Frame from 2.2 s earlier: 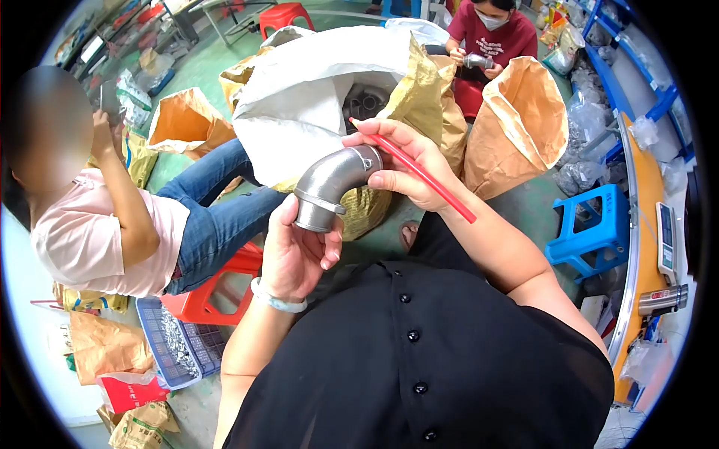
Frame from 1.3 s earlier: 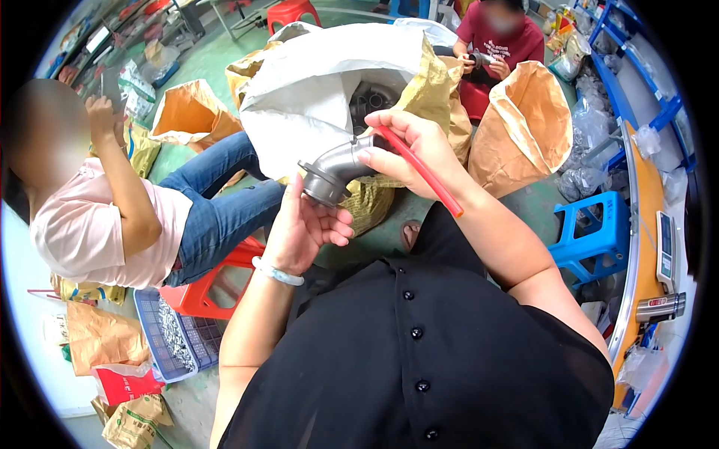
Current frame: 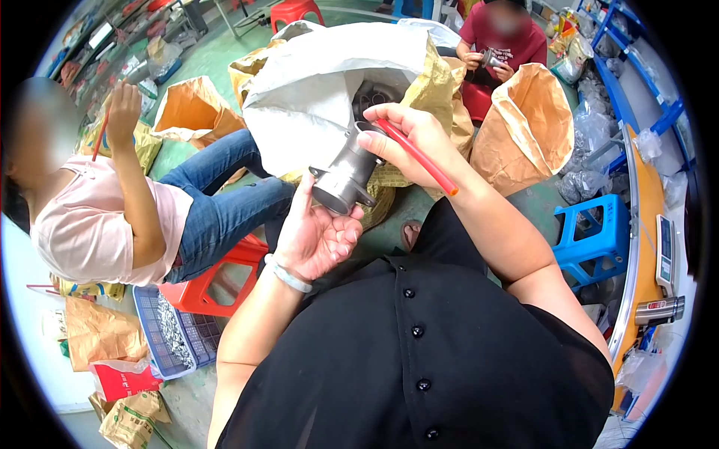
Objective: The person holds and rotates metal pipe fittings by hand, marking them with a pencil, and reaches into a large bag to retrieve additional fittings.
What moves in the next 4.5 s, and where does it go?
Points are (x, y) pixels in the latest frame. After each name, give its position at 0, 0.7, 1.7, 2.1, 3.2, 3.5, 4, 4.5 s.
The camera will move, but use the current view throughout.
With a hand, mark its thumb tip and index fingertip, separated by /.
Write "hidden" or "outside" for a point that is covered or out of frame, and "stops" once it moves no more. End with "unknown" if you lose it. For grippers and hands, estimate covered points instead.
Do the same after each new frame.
metal elbow pipe fitting: (348, 171) (327, 156) (258, 159) (203, 152) (207, 137) (206, 137) (205, 136) (214, 124)
red pencil: (413, 153) (405, 156) (447, 174) (479, 216) (459, 219) stops
left hand: (298, 172)/(358, 213) (314, 198)/(311, 170) (264, 198)/(214, 178) (222, 178)/(184, 172) (229, 163)/(186, 158) (229, 163)/(184, 159) (227, 163)/(185, 158) (208, 157)/(238, 142)
right hand: (363, 141)/(368, 118) (374, 168)/(357, 104) (422, 172)/(415, 121) (471, 193)/(475, 163) (455, 209)/(464, 183) stops

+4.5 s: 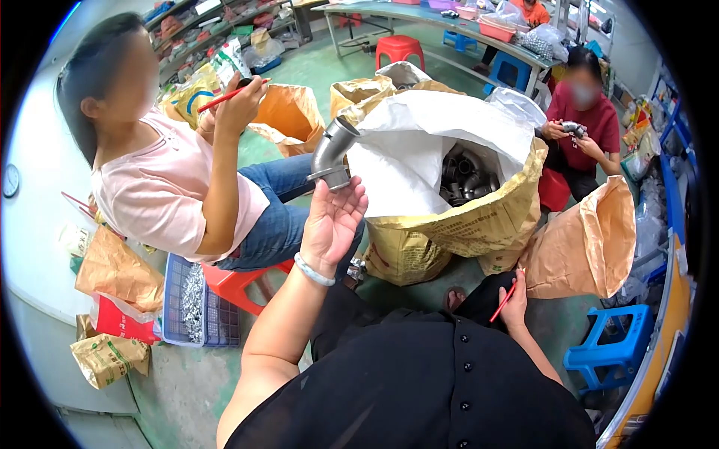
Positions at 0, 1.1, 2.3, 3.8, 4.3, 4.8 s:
metal elbow pipe fitting: (330, 153) (300, 159) hidden hidden hidden hidden
metal elbow pipe fitting: hidden hidden hidden hidden (435, 173) (468, 268)
red pencil: (504, 300) (506, 305) (522, 305) (525, 287) (565, 306) (536, 280)
left hand: (316, 181)/(347, 177) (284, 169)/(313, 173) (437, 171)/(435, 171) (486, 186)/(486, 190) (448, 214)/(424, 136) (463, 296)/(458, 221)
right hand: (503, 290)/(519, 270) (507, 293)/(524, 275) (521, 295)/(538, 278) (526, 279)/(539, 263) (570, 274)/(576, 256) (502, 267)/(513, 237)

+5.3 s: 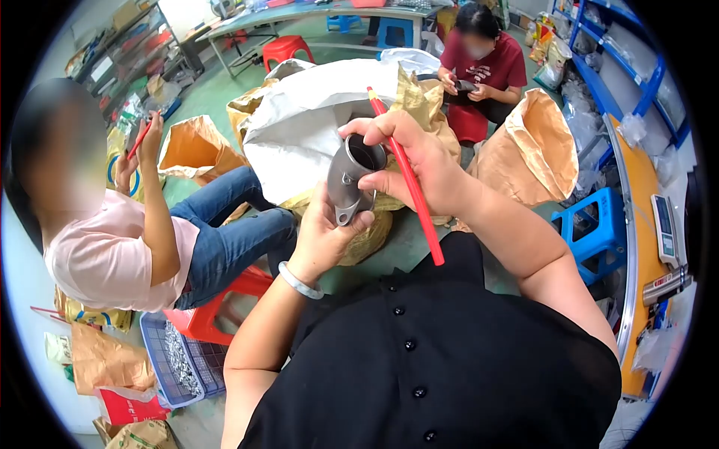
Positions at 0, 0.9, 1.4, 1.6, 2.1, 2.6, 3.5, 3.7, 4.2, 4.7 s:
metal elbow pipe fitting: (352, 177) (345, 173) (346, 172) (344, 173) (340, 174) (340, 175) (341, 179) (343, 183) (344, 188) (344, 194)
red pencil: (408, 174) (410, 166) (425, 167) (427, 168) (425, 164) (423, 174) (425, 175) (427, 175) (424, 183) (419, 181)
left hand: (372, 217)/(349, 171) (357, 213)/(328, 173) (345, 213)/(296, 171) (342, 215)/(295, 172) (342, 211)/(296, 177) (338, 211)/(303, 187) (340, 216)/(302, 181) (341, 223)/(296, 179) (342, 227)/(296, 177) (337, 232)/(314, 184)
right hand: (365, 184)/(372, 143) (371, 180)/(378, 139) (382, 175)/(392, 137) (382, 176)/(392, 138) (382, 171)/(384, 140) (377, 175)/(383, 151) (379, 182)/(387, 147) (379, 188)/(390, 148) (380, 199)/(388, 155) (379, 201)/(384, 159)

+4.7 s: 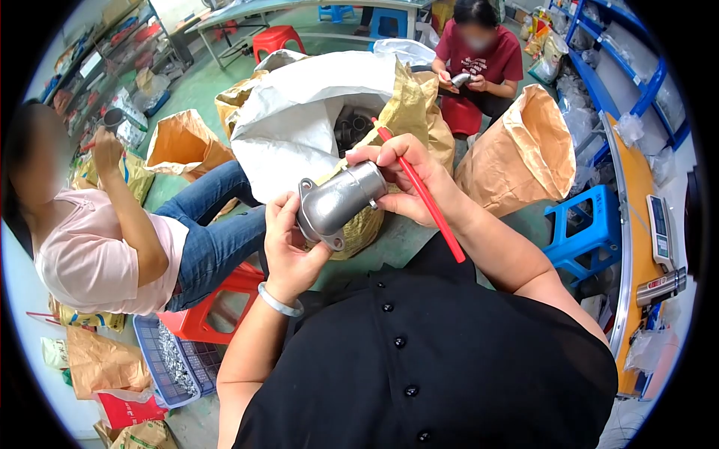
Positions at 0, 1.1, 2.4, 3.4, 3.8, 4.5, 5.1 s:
metal elbow pipe fitting: (338, 200) (338, 208) (310, 199) (297, 201) (297, 191) (298, 201) (299, 187)
red pencil: (419, 187) (420, 191) (396, 220) (347, 235) (369, 231) (382, 227) (361, 203)
left hand: (330, 238)/(305, 188) (325, 242)/(302, 197) (311, 234)/(281, 198) (304, 226)/(276, 193) (302, 227)/(264, 195) (301, 238)/(263, 202) (307, 221)/(273, 192)
right hand: (376, 208)/(381, 164) (371, 194)/(373, 163) (361, 213)/(362, 200) (325, 237)/(316, 220) (346, 224)/(343, 217) (357, 213)/(352, 203) (342, 191)/(338, 183)

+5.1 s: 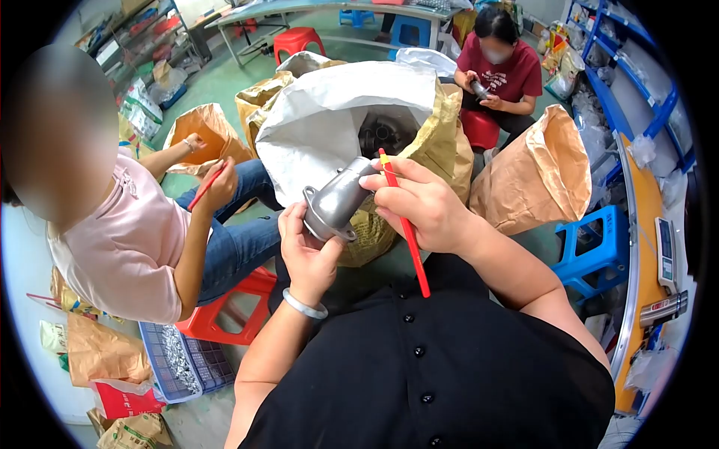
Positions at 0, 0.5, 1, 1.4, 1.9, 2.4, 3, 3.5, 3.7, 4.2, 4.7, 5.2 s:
metal elbow pipe fitting: (339, 199) (322, 195) (320, 195) (323, 195) (338, 191) (357, 172) (362, 173) (346, 192) (348, 193) (362, 201) (364, 208) (365, 209)
red pencil: (404, 221) (381, 217) (380, 217) (385, 215) (402, 214) (407, 216) (409, 214) (415, 208) (417, 212) (466, 193) (446, 217) (445, 218)
left hand: (341, 232)/(308, 201) (333, 226)/(309, 194) (334, 228)/(313, 197) (337, 227)/(311, 193) (326, 213)/(325, 193) (328, 201)/(338, 182) (340, 229)/(330, 206) (346, 225)/(321, 198) (350, 232)/(319, 198) (354, 237)/(332, 199) (360, 239)/(335, 199) (362, 240)/(338, 204)
right hand: (386, 208)/(385, 200) (365, 206)/(359, 198) (362, 207)/(356, 199) (366, 207)/(363, 199) (382, 206)/(376, 191) (388, 205)/(386, 195) (391, 205)/(387, 192) (397, 199)/(395, 189) (398, 201)/(398, 192) (434, 185)/(411, 174) (396, 216)/(398, 205) (395, 214)/(398, 206)

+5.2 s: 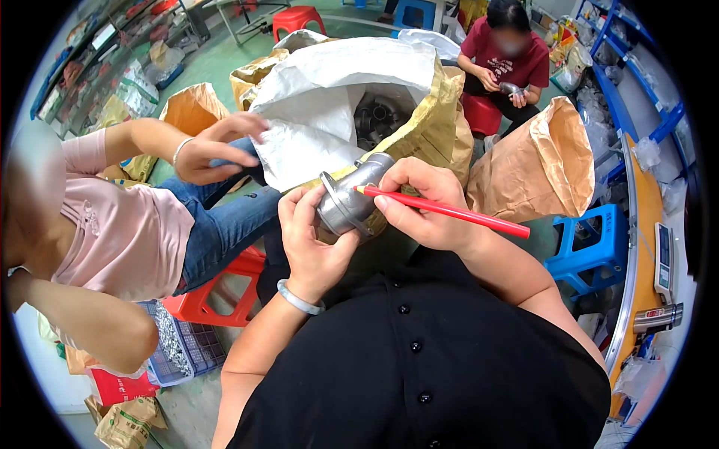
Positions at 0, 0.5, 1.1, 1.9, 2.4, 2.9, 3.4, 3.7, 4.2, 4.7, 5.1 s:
metal elbow pipe fitting: (353, 194) (354, 196) (354, 196) (356, 196) (379, 195) (400, 206) (404, 215) (403, 221) (404, 230) (400, 248) (397, 238)
red pencil: (440, 209) (437, 213) (445, 212) (451, 193) (468, 178) (475, 176) (480, 183) (478, 186) (465, 197) (465, 218) (473, 215)
left hand: (350, 228)/(323, 188) (345, 230)/(324, 186) (349, 230)/(324, 186) (349, 229)/(324, 187) (361, 233)/(341, 192) (364, 233)/(365, 205) (367, 234)/(364, 223) (358, 233)/(365, 234) (363, 251)/(380, 242) (353, 269)/(382, 245) (354, 261)/(384, 236)
right hand: (384, 202)/(387, 194) (380, 202)/(385, 193) (384, 216)/(392, 209) (396, 196)/(397, 189) (429, 151)/(412, 141) (429, 163)/(415, 146) (435, 178)/(423, 149) (437, 190)/(425, 152) (428, 200)/(414, 173) (433, 203)/(415, 186) (426, 218)/(425, 217)

